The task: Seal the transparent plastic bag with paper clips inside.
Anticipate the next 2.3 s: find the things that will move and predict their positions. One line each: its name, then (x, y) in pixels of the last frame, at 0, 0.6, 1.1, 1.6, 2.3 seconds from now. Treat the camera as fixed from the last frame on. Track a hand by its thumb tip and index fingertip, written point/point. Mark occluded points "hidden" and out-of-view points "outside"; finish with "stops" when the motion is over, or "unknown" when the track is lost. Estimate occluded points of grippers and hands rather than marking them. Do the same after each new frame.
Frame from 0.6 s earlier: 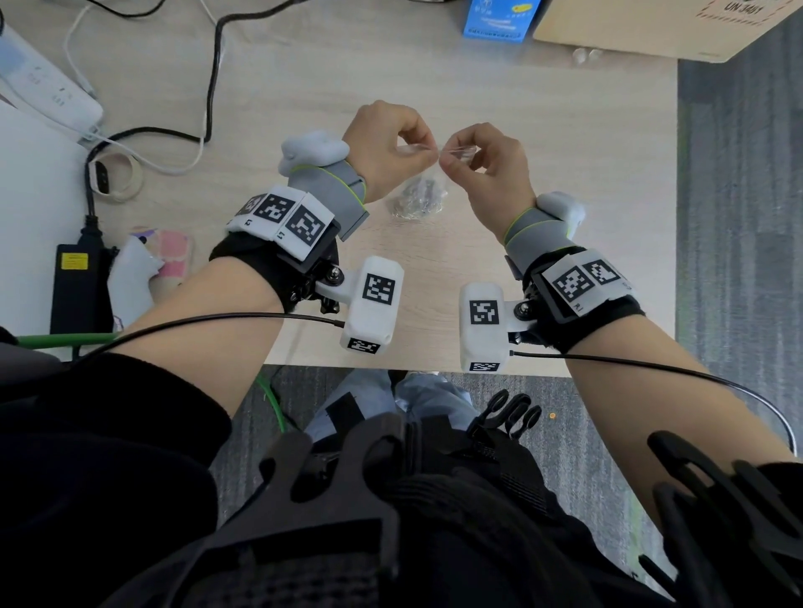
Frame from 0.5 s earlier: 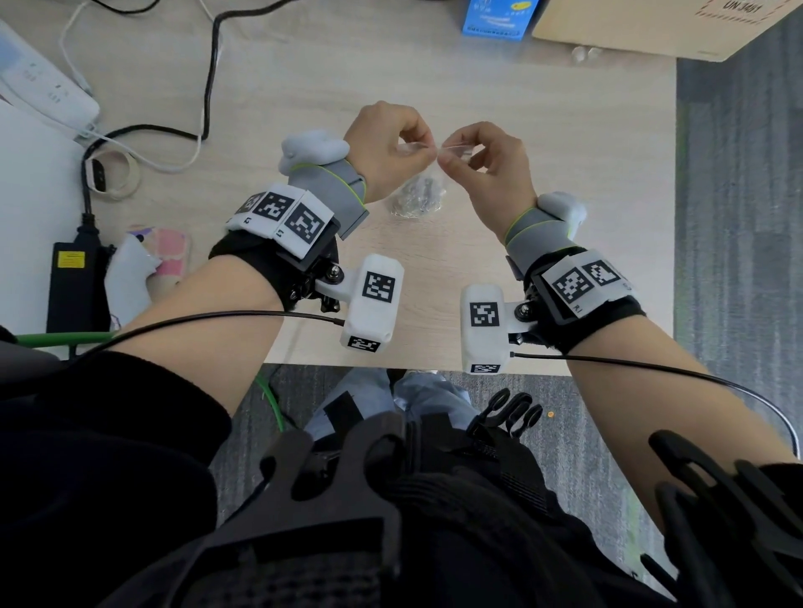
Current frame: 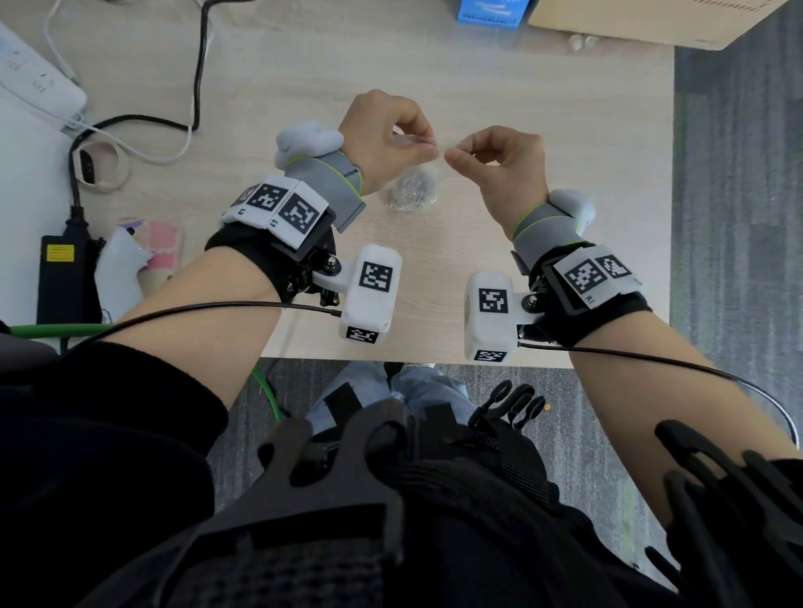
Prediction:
transparent plastic bag of paper clips: (413, 178) (419, 191) (417, 222) (416, 205) (414, 206)
left hand: (434, 145)/(428, 145) (429, 226)/(414, 178) (380, 212)/(414, 175) (420, 225)/(420, 191) (420, 187)/(398, 188)
right hand: (445, 152)/(458, 153) (435, 171)/(432, 189) (426, 190)/(423, 200) (442, 194)/(437, 179) (433, 210)/(435, 208)

